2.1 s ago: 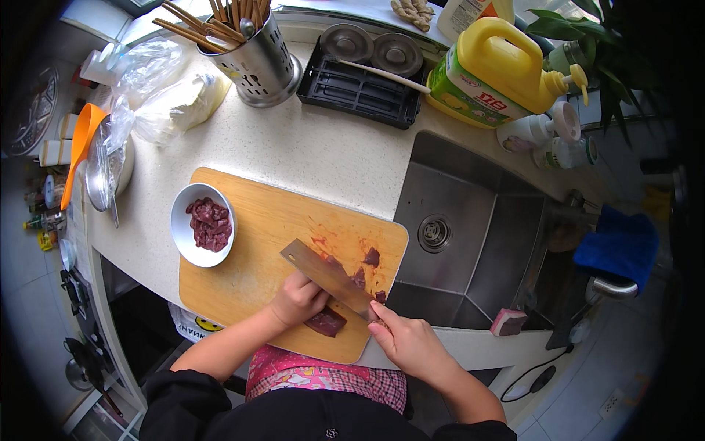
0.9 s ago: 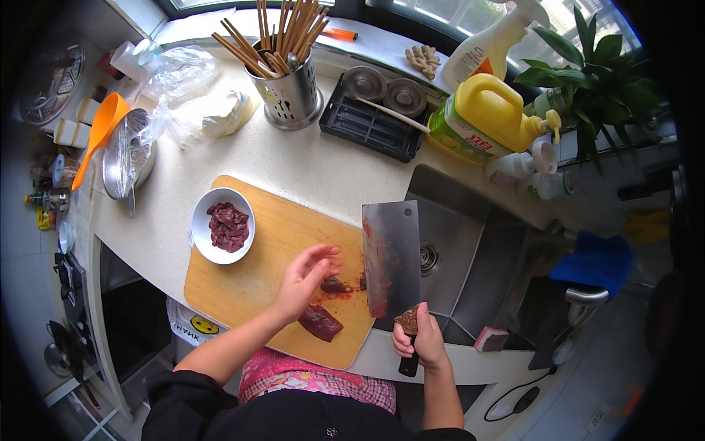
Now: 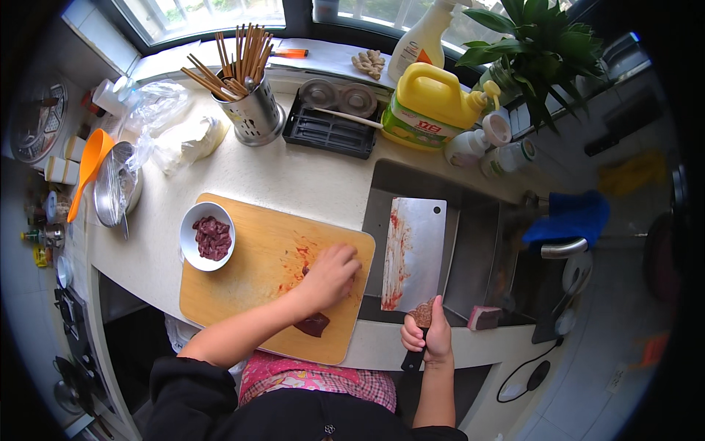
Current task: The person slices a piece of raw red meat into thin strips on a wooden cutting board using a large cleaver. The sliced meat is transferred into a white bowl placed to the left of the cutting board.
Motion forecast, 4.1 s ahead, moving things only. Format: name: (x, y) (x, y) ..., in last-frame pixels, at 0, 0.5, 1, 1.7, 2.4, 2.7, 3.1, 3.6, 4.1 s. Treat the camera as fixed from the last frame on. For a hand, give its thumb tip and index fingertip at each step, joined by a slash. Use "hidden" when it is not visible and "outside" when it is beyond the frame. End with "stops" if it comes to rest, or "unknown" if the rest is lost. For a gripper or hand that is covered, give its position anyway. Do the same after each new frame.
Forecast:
large steel cleaver: (414, 263) (419, 267) (420, 268) (403, 268) (377, 277) (350, 286) (332, 289) (330, 289) (313, 267)
small chunk of raw red meat: (311, 278) (311, 278) (311, 278) (311, 278) (321, 265) (322, 264) (327, 263) stops
handful of raw meat slices: (318, 257) (279, 248) (236, 237) (202, 240) hidden hidden hidden hidden hidden
left hand: (350, 280)/(355, 266) (350, 285)/(353, 276) (252, 247)/(255, 242) (197, 244)/(206, 233) (305, 270)/(310, 261) (311, 278)/(312, 270) (317, 278)/(322, 269) stops
right hand: (441, 292)/(424, 333) (444, 297)/(426, 338) (446, 298)/(427, 339) (433, 296)/(416, 338) (373, 331)/(373, 324) (366, 335)/(369, 317) (354, 344)/(363, 316) (348, 340)/(360, 318) (333, 315)/(343, 294)

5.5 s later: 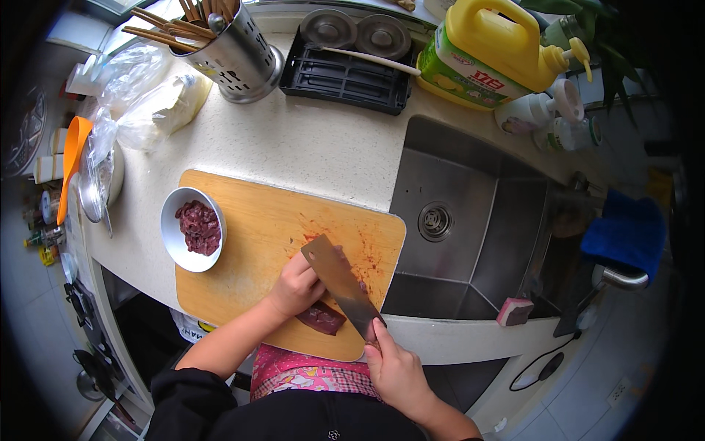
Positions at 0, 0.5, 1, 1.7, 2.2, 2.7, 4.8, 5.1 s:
large steel cleaver: (343, 287) (338, 268) (356, 252) (368, 261) (342, 285) (341, 286) (339, 290) (323, 275)
left hand: (325, 271)/(337, 258) (325, 269)/(336, 259) (321, 272)/(328, 262) (323, 271)/(328, 264) (321, 273)/(333, 264) (320, 273)/(333, 263) (315, 291)/(321, 280) (315, 291)/(323, 278)
right hand: (363, 349)/(377, 321) (363, 321)/(371, 294) (374, 309)/(377, 288) (385, 323)/(384, 300) (372, 344)/(382, 317) (381, 345)/(386, 319) (377, 345)/(385, 317) (358, 324)/(366, 297)

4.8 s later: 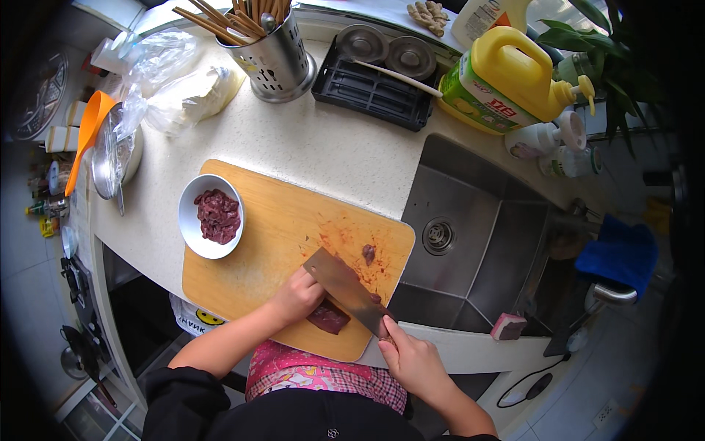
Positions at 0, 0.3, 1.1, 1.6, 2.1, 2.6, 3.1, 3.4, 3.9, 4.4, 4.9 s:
large steel cleaver: (347, 290) (334, 275) (373, 250) (371, 254) (374, 258) (350, 273) (345, 266) (327, 237) (367, 260) (350, 280) (361, 269)
small chunk of raw red meat: (347, 269) (344, 266) (349, 269) (349, 253) (350, 262) (351, 261) (350, 262) (349, 263) (348, 266) (352, 269) (348, 265)
left hand: (323, 290)/(330, 280) (323, 290)/(332, 278) (338, 283)/(351, 267) (334, 277)/(347, 267) (336, 276)/(346, 262) (332, 280)/(341, 269) (332, 280)/(342, 267) (333, 281)/(343, 269) (329, 284)/(339, 271) (329, 284)/(340, 272) (337, 277)/(347, 261)
right hand: (379, 345)/(388, 319) (363, 324)/(373, 299) (391, 300)/(388, 286) (392, 308)/(388, 293) (395, 309)/(388, 295) (375, 332)/(381, 308) (368, 321)/(376, 298) (356, 290)/(361, 271) (387, 316)/(387, 298) (383, 335)/(388, 312) (394, 324)/(392, 307)

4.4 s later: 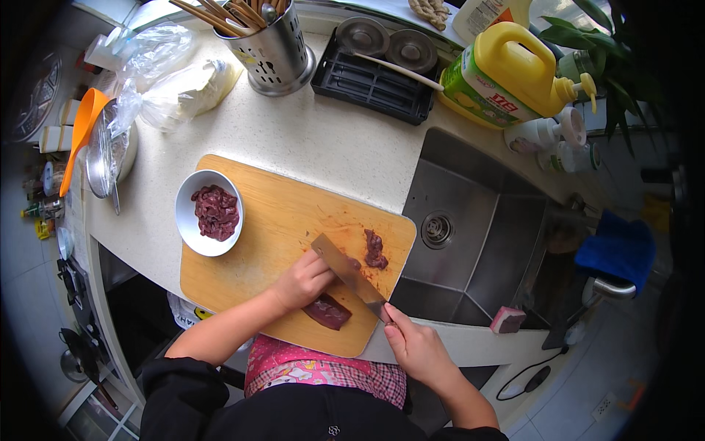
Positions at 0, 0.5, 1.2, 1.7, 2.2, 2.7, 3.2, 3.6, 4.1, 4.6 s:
large steel cleaver: (350, 276) (361, 264) (359, 277) (352, 267) (355, 248) (383, 228) (373, 240) (362, 252) (356, 261) (352, 259)
small chunk of raw red meat: (352, 265) (348, 260) (343, 249) (343, 250) (347, 254) (345, 257) (343, 259) (347, 255) stops
left hand: (329, 280)/(340, 267) (337, 273)/(347, 256) (325, 265)/(339, 249) (324, 263)/(335, 249) (331, 271)/(344, 255) (341, 269)/(350, 259) (327, 268)/(337, 260) (330, 261)/(336, 253) (332, 264)/(344, 255) (334, 264)/(343, 255)
right hand: (385, 330)/(389, 306) (396, 319)/(393, 302) (379, 328)/(380, 307) (378, 324)/(383, 303) (374, 299)/(371, 287) (396, 270)/(386, 285) (389, 280)/(376, 299) (384, 297)/(375, 307) (375, 309)/(367, 312) (369, 311)/(366, 300)

